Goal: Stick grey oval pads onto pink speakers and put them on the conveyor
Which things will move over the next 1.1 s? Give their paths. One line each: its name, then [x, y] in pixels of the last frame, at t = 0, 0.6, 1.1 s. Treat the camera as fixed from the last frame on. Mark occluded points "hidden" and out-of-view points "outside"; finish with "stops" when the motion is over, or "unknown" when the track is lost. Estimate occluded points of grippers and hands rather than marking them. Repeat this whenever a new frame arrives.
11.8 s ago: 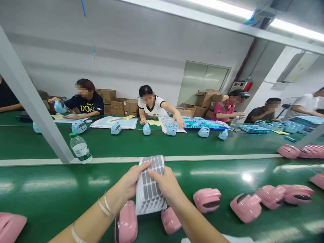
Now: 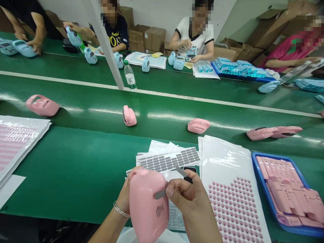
grey oval pad: [181, 171] [188, 174] [188, 176]

